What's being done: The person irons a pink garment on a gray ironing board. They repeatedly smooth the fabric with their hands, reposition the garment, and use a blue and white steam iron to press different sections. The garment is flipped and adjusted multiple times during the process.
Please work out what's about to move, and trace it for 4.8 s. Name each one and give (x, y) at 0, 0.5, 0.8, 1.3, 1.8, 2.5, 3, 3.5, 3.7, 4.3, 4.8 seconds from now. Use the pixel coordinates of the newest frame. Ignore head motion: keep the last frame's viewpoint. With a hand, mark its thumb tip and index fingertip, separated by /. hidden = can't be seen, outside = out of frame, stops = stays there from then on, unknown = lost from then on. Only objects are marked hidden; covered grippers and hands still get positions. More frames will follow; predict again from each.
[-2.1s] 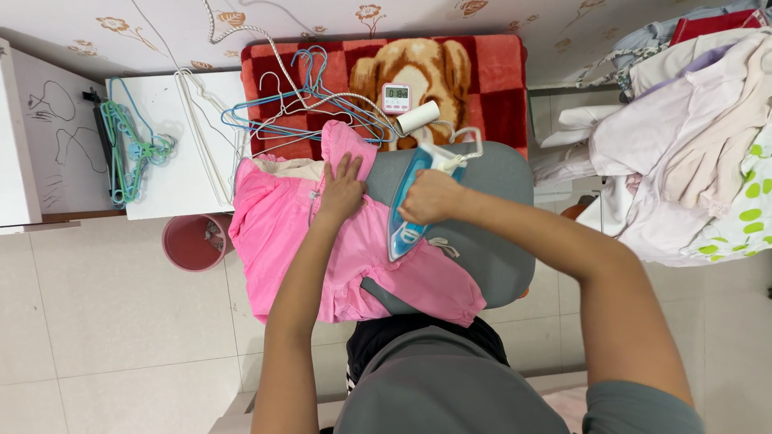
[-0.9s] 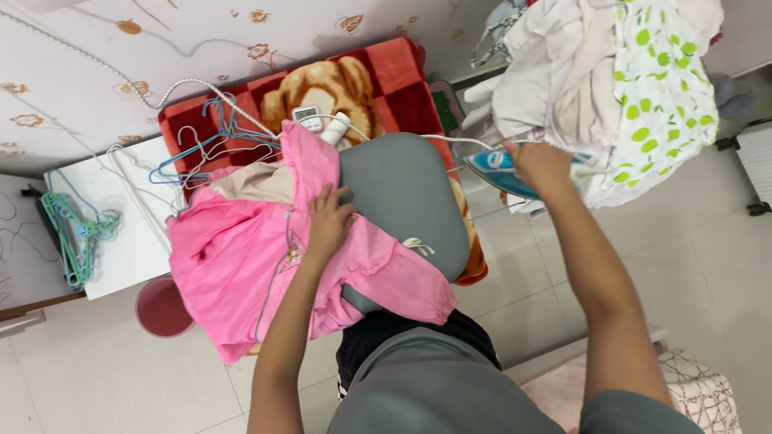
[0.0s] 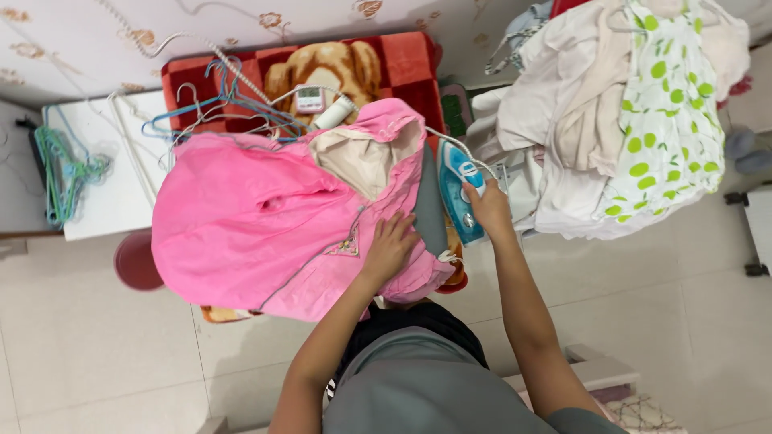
pink hooded garment: (302, 217) (302, 225) (298, 227) (267, 246) (270, 249) (228, 279) (212, 311) (221, 351) (231, 362) (246, 415) (316, 386)
left hand: (411, 246)/(415, 237) (294, 274)/(285, 261) (300, 280)/(293, 274) (302, 295)/(293, 273) (325, 309)/(332, 294) (279, 351)/(285, 317) (186, 394)/(210, 345) outside/(297, 395) outside outside (176, 386)/(185, 371)
right hand: (466, 184)/(484, 186) (448, 190)/(456, 181) (394, 212)/(402, 192) (332, 297)/(329, 289) (389, 245)/(365, 234) (268, 352)/(256, 331) (334, 248)/(326, 244) (320, 274)/(298, 260) (285, 293)/(242, 301) (324, 350)/(318, 341) (399, 352)/(413, 334)

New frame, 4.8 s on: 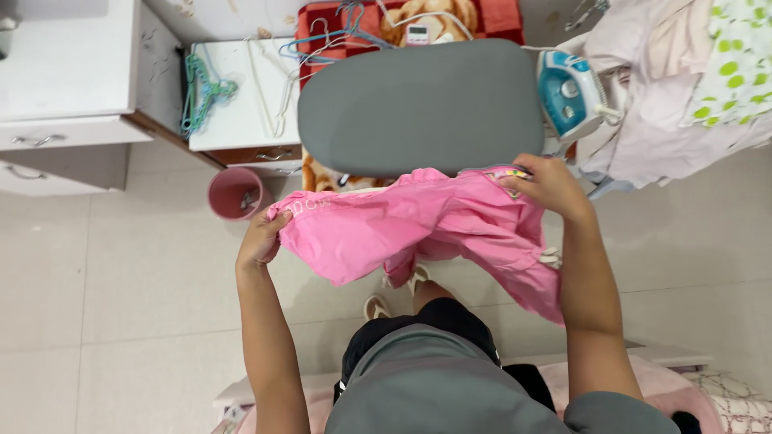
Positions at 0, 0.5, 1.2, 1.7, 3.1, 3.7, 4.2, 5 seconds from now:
pink hooded garment: (416, 223) (419, 133) (424, 106) (421, 100) (406, 99) (407, 102) (403, 96) (396, 96)
blue and white steam iron: (572, 94) (572, 94) (572, 94) (572, 94) (572, 94) (572, 94) (572, 94) (558, 53)
left hand: (287, 213)/(294, 206) (286, 131)/(288, 131) (301, 92)/(308, 96) (322, 86)/(327, 89) (299, 92)/(292, 98) (317, 111)/(317, 120) (289, 82)/(294, 93) (382, 63)/(369, 47)
right hand: (505, 183)/(517, 173) (468, 86)/(482, 81) (436, 47)/(446, 45) (431, 36)/(441, 36) (357, 37)/(363, 29) (353, 36)/(360, 36) (370, 40)/(380, 44) (560, 62)/(584, 53)

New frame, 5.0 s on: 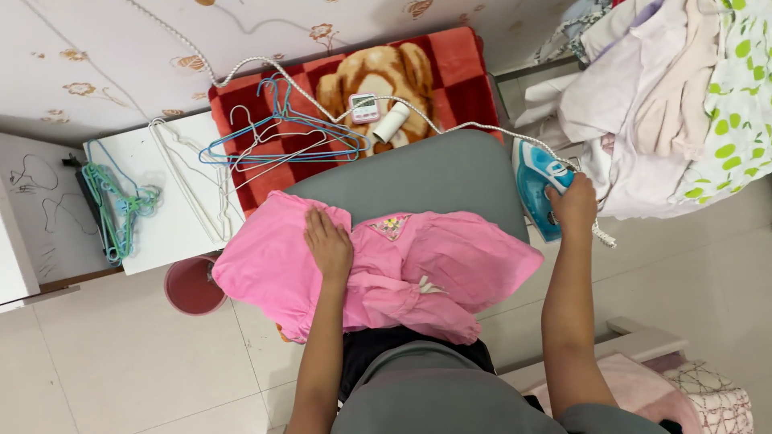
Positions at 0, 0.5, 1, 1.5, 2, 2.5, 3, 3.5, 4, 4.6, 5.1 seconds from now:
pink hooded garment: (368, 268) (385, 268) (374, 272) (370, 273) (367, 278) (369, 278) (372, 279) (373, 274) (379, 273) (401, 277) (398, 278)
blue and white steam iron: (545, 187) (575, 170) (299, 257) (255, 298) (252, 306) (246, 290) (287, 279) (314, 261) (531, 215) (603, 201) (582, 203)
left hand: (342, 226)/(321, 210) (335, 245)/(330, 238) (337, 310)/(333, 327) (323, 310)/(323, 315) (316, 309)/(320, 310) (318, 305)/(319, 313) (317, 307)/(317, 315) (318, 303)/(318, 310) (342, 283)/(329, 286) (426, 235)/(417, 218) (422, 236)/(411, 222)
right hand: (547, 189)/(574, 179) (558, 173)/(583, 156) (331, 239)/(337, 200) (290, 280)/(291, 250) (287, 293)/(292, 263) (258, 279)/(269, 252) (297, 266)/(313, 241) (309, 248)/(326, 219) (513, 213)/(529, 186) (562, 195)/(593, 188) (563, 190)/(589, 188)

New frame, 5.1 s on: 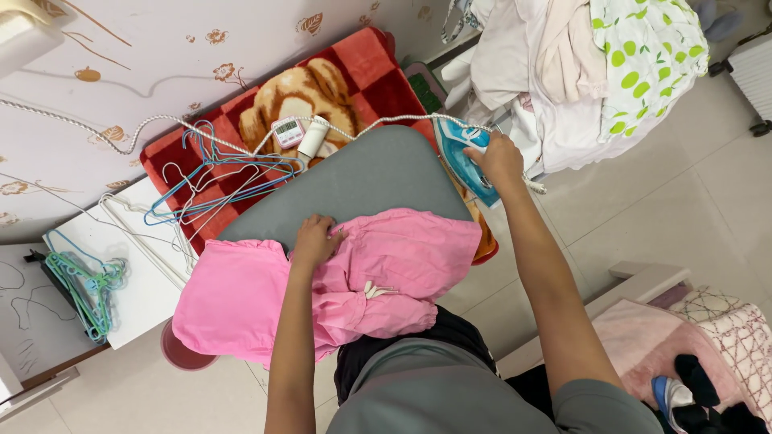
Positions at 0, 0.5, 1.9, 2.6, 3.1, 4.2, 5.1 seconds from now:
pink hooded garment: (332, 280) (328, 280) (322, 268) (320, 264) (332, 262) (332, 266) (329, 276)
blue and white steam iron: (473, 159) (473, 155) (467, 159) (467, 159) (467, 159) (477, 154) (398, 252)
left hand: (345, 233)/(333, 223) (330, 231)/(323, 225) (282, 238)/(274, 247) (319, 250)/(316, 245) (355, 278)/(325, 238) (349, 289)/(315, 282) (342, 298)/(311, 291)
right hand: (464, 151)/(489, 141) (481, 162)/(495, 158) (384, 146)/(389, 143) (414, 189)/(420, 180) (435, 239)/(444, 242) (476, 152)/(492, 129) (391, 263)/(376, 242)

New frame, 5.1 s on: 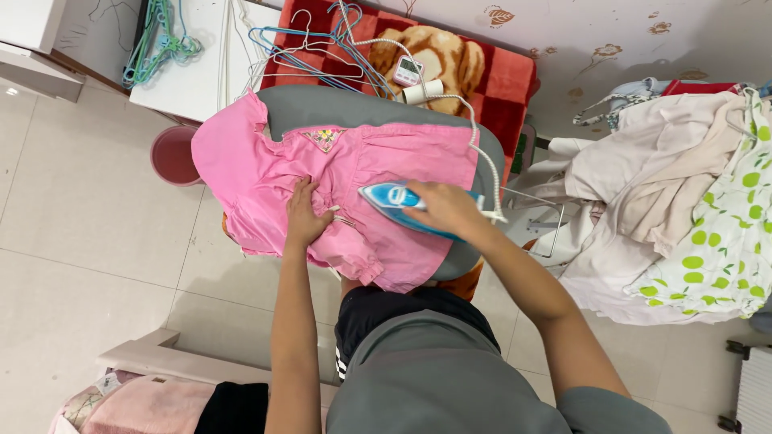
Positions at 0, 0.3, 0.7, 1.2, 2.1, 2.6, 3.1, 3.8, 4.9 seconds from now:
blue and white steam iron: (419, 207) (425, 217) (402, 210) (407, 212) (418, 201) (431, 198) (447, 200) (440, 166) (434, 141)
left hand: (330, 212)/(315, 184) (323, 211)/(312, 185) (323, 209)/(313, 184) (323, 209)/(313, 183) (329, 196)/(313, 179) (328, 193)/(311, 174) (327, 164)/(313, 154) (340, 120)/(334, 115) (338, 120)/(334, 121)
right hand: (404, 210)/(408, 186) (412, 227)/(417, 203) (389, 224)/(392, 199) (392, 226)/(401, 202) (401, 214)/(415, 193) (415, 210)/(427, 189) (438, 220)/(442, 192) (420, 185)/(431, 164) (415, 157)/(429, 141)

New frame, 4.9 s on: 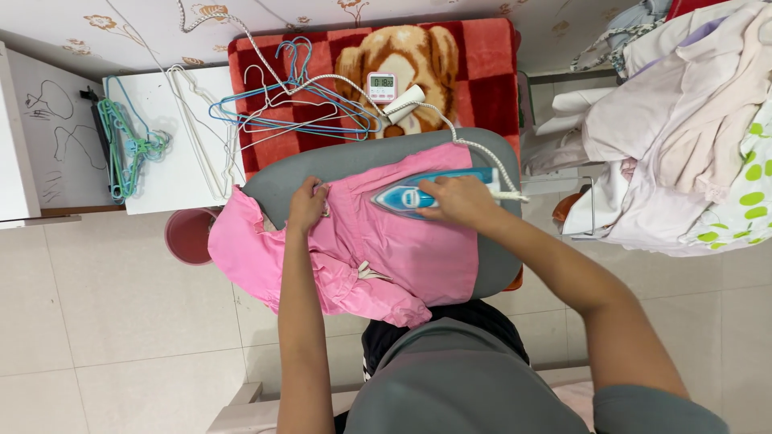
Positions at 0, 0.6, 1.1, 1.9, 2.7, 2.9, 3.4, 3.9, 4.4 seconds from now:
blue and white steam iron: (434, 194) (446, 195) (493, 157) (454, 174) (496, 152) (479, 156) (455, 162) (433, 167) (406, 176)
left hand: (326, 186)/(321, 187) (323, 186)/(319, 187) (351, 177)/(342, 171) (344, 167)/(340, 171) (426, 217)/(428, 209) (428, 220)/(429, 214) (362, 203)/(360, 199) (328, 189)/(326, 193) (326, 188)/(325, 191)
right hand: (420, 214)/(428, 190) (431, 212)/(440, 189) (487, 178)/(491, 154) (439, 193)/(446, 170) (487, 160)/(493, 137) (467, 168)/(472, 145) (443, 180)/(446, 158) (423, 182)/(429, 158) (393, 198)/(397, 177)

